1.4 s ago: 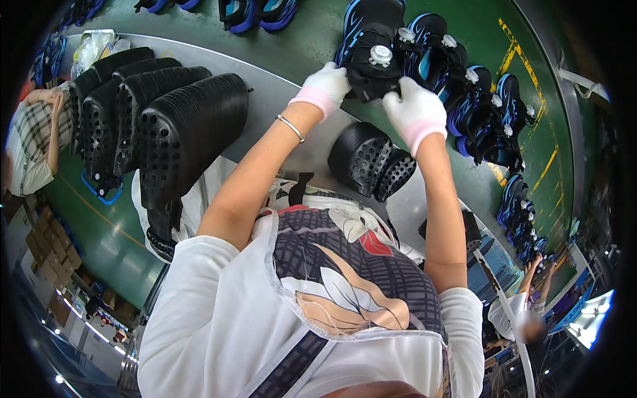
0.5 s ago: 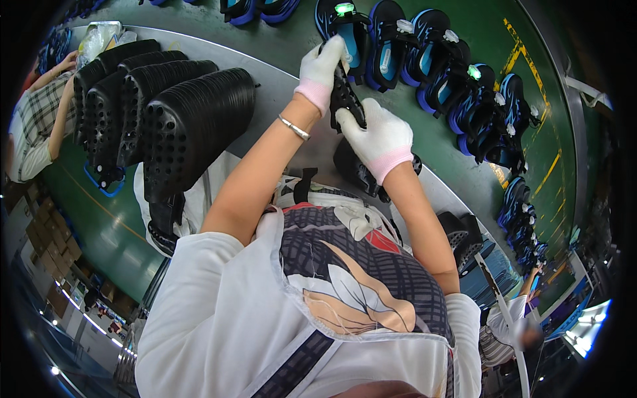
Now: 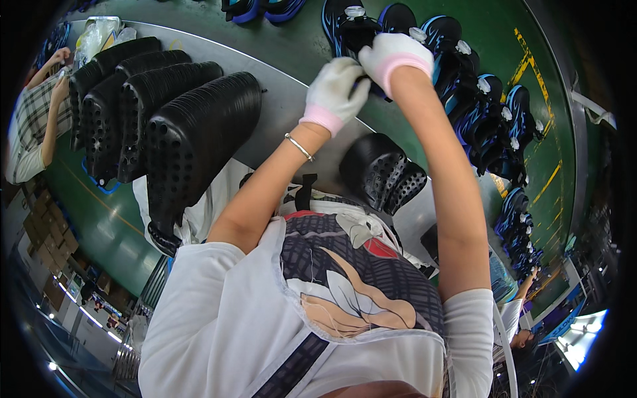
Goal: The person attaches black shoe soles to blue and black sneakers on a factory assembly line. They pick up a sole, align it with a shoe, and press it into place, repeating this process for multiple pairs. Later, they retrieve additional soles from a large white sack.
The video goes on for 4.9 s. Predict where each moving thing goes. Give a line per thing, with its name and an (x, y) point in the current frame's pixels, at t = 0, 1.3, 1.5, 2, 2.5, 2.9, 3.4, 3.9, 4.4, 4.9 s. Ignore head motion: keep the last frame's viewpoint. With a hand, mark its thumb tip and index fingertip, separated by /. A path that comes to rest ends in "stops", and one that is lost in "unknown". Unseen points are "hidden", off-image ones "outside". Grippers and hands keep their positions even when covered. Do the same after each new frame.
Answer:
black and blue sneaker: (348, 30) (356, 31) (356, 36) (335, 35) (321, 24) (316, 24) (313, 3) stops
black and blue sneaker: (396, 22) (396, 22) (396, 22) (396, 22) (396, 22) (396, 22) (396, 22) (423, 49) (394, 57) (386, 33)
black and blue sneaker: (436, 40) (436, 40) (436, 40) (436, 40) (436, 40) (436, 40) (427, 42) (453, 74) (434, 72) (434, 72)
black and blue sneaker: (456, 81) (456, 81) (456, 81) (456, 81) (456, 81) (456, 81) (456, 61) (478, 94) (461, 99) (461, 99)
left hand: (366, 82)/(361, 72) (374, 69)/(353, 59) (366, 87)/(342, 77) outside outside outside (338, 17)/outside (409, 98)/(406, 84) (389, 83)/(388, 59) (378, 123)/(387, 105)
right hand: (368, 50)/(383, 59) (397, 73)/(396, 84) (387, 84)/(387, 93) (368, 98)/(371, 104) (366, 121)/(371, 125) (388, 83)/(392, 61) (383, 88)/(391, 72) (431, 102)/(432, 78) (410, 202)/(421, 190) (387, 218)/(400, 211)

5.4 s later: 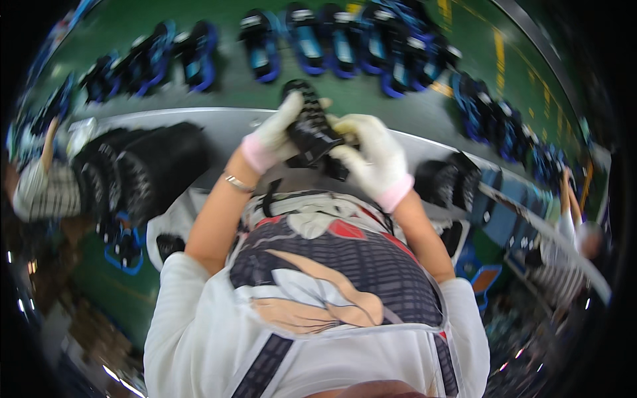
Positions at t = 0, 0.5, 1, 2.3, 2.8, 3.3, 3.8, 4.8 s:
black and blue sneaker: (260, 45) (260, 45) (250, 33) (193, 63) stops
black and blue sneaker: (305, 38) (305, 38) (305, 38) (305, 38) (305, 38) (305, 38) (305, 38) (270, 28)
black perforated shoe insert: (311, 121) (262, 84) (254, 40) hidden hidden hidden hidden hidden
black perforated shoe insert: (304, 142) (304, 142) (304, 142) (308, 135) (310, 146) (301, 138) (293, 60) hidden
left hand: (291, 92)/(329, 103) (255, 75)/(264, 78) (280, 68)/(275, 64) (243, 92)/(240, 84) (285, 116)/(280, 113) (277, 80)/(286, 86) (274, 64)/(277, 63) (295, 63)/(288, 68)
right hand: (337, 152)/(342, 127) (274, 99)/(294, 98) (258, 43)/(279, 41) (316, 173)/(315, 150) (327, 185)/(323, 159) (307, 149)/(313, 131) (308, 75)/(333, 78) (271, 37)/(286, 38)

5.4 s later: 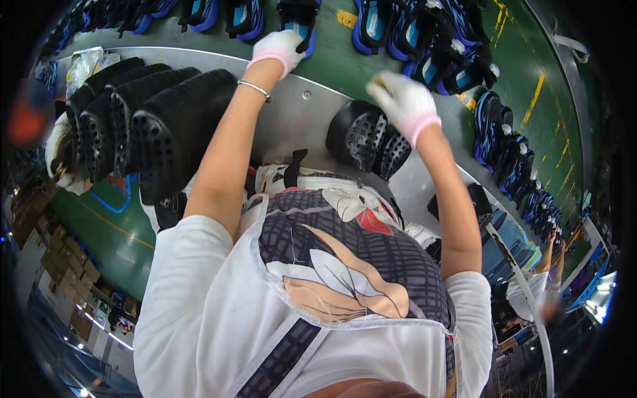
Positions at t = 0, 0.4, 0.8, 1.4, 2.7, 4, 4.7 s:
black and blue sneaker: (298, 22) outside stops
black and blue sneaker: (372, 25) (372, 25) (372, 25) (372, 25) outside outside outside
black and blue sneaker: (408, 30) (408, 30) (408, 30) (408, 30) (408, 30) outside (233, 4)
black and blue sneaker: (433, 60) (433, 60) (433, 60) (433, 60) (433, 60) (390, 20) outside
black and blue sneaker: (463, 20) (463, 20) (463, 20) (463, 20) (463, 20) (434, 6) (372, 27)
black and blue sneaker: (470, 72) (470, 72) (470, 72) (470, 72) (470, 72) (465, 31) (403, 65)
black and blue sneaker: hidden hidden hidden hidden hidden (476, 108) (446, 75)
black perforated shoe insert: (394, 151) (395, 148) (395, 174) (368, 97) hidden hidden hidden
left hand: (304, 53)/(295, 43) (330, 80)/(330, 65) (405, 128)/(392, 122) (381, 73)/(377, 68) (356, 51)/(346, 52) (374, 10)/(360, 10) (412, 82)/(390, 60)
right hand: (370, 87)/(378, 87) (378, 173)/(388, 155) (394, 196)/(409, 177) (372, 124)/(391, 116) (341, 8)/(349, 14) (473, 26)/(473, 22) (435, 113)/(443, 114)

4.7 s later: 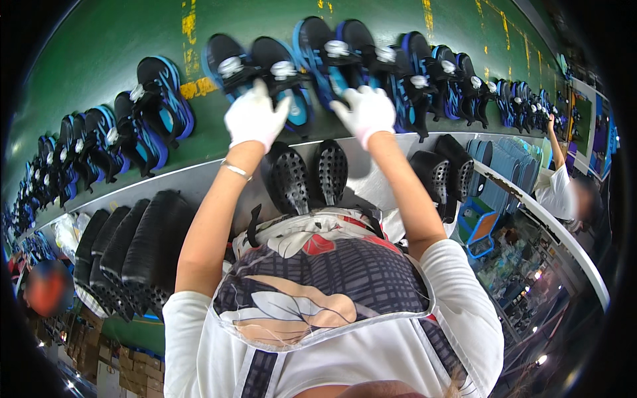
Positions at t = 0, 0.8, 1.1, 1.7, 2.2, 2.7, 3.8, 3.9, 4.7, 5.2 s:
black and blue sneaker: (231, 70) (250, 68) (250, 68) (250, 68) (250, 68) (229, 63) (214, 79) (214, 87) (189, 111) (189, 111)
black and blue sneaker: (282, 80) (291, 62) stops
black and blue sneaker: (323, 60) (309, 69) stops
black and blue sneaker: (363, 58) (350, 79) stops
black perforated shoe insert: (290, 179) (284, 166) (286, 173) (273, 203) (248, 140) (232, 91) hidden hidden hidden hidden
black perforated shoe insert: (330, 171) (330, 171) (330, 171) (330, 171) (330, 171) (330, 171) (330, 171) (330, 171) (325, 198) (270, 181)
left hand: (289, 97)/(260, 91) (267, 156)/(259, 143) (270, 161)/(262, 151) (237, 154)/(257, 135) (226, 136)/(224, 126) (259, 121)/(256, 115) (254, 109)/(248, 103) (253, 102)/(245, 100) (274, 169)/(264, 149) (265, 161)/(272, 151)
right hand: (335, 104)/(348, 97) (298, 198)/(295, 176) (303, 198)/(299, 182) (288, 201)/(281, 169) (268, 154)/(284, 139) (249, 99)/(267, 90) (222, 86)/(231, 78) (226, 107)/(229, 92) (329, 224)/(330, 204) (293, 199)/(301, 172)

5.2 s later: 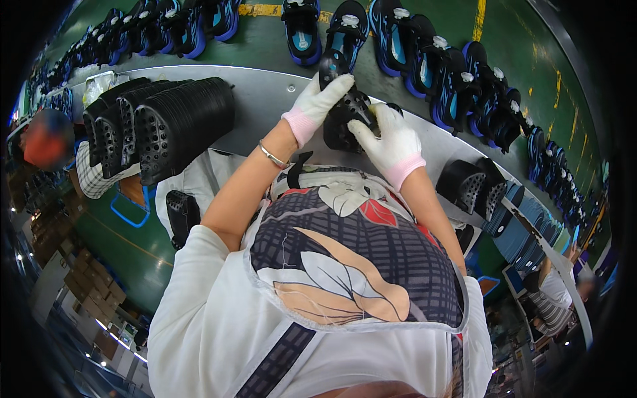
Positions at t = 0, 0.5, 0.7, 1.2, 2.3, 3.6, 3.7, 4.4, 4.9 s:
black and blue sneaker: (346, 32) (342, 28) (342, 18) (338, 9) (324, 22) (252, 29) stops
black and blue sneaker: (390, 35) (390, 35) (390, 35) (390, 35) (390, 35) (390, 35) (390, 35) (352, 14) (360, 19)
black perforated shoe insert: (345, 95) (358, 72) (357, 48) hidden hidden hidden hidden hidden hidden
black perforated shoe insert: (350, 120) (350, 120) (350, 120) (350, 120) (357, 113) (379, 60) (383, 56) hidden hidden
left hand: (350, 77)/(353, 81) (336, 83)/(339, 70) (347, 69)/(348, 66) (350, 65)/(347, 63) (326, 67)/(328, 50) (355, 55)/(356, 63) (374, 78)/(375, 61) (369, 67)/(367, 65) (373, 69)/(374, 67)
right hand: (354, 125)/(370, 109) (366, 76)/(379, 93) (366, 47)/(381, 60) (343, 33)/(350, 36) (347, 142)/(351, 130) (389, 82)/(405, 84) (395, 72)/(409, 75) (368, 48)/(370, 48) (365, 27)/(378, 32)

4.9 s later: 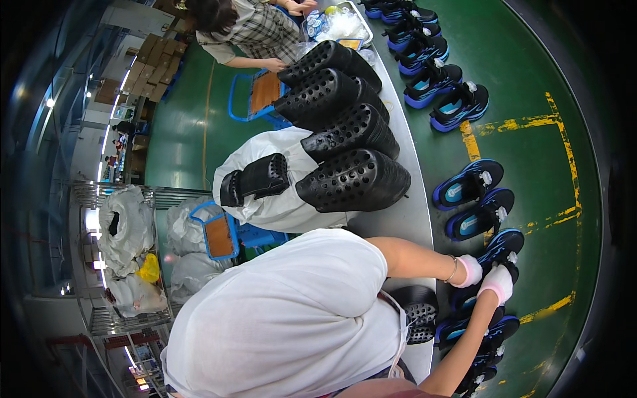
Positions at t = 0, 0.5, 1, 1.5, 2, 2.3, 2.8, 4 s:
black and blue sneaker: (501, 254) (487, 215) (472, 216) stops
black and blue sneaker: (473, 300) (473, 300) (473, 300) (473, 300) (473, 300) (473, 300) (493, 237) (490, 233)
black perforated shoe insert: (417, 331) (417, 331) (422, 303) (420, 305) (440, 282) (450, 274) (482, 255) hidden
left hand: (463, 282)/(465, 280) (453, 231)/(459, 226) (433, 254)/(448, 247) (430, 287)/(436, 275) (451, 285)/(451, 281) (459, 276)/(452, 275) (452, 267)/(461, 260) (449, 261)/(453, 252)
right hand: (495, 262)/(495, 272) (477, 284)/(479, 281) (395, 307)/(412, 306) (394, 322)/(411, 322) (418, 300)/(432, 304) (439, 293)/(437, 299) (479, 265)/(477, 279) (477, 243)/(478, 248)

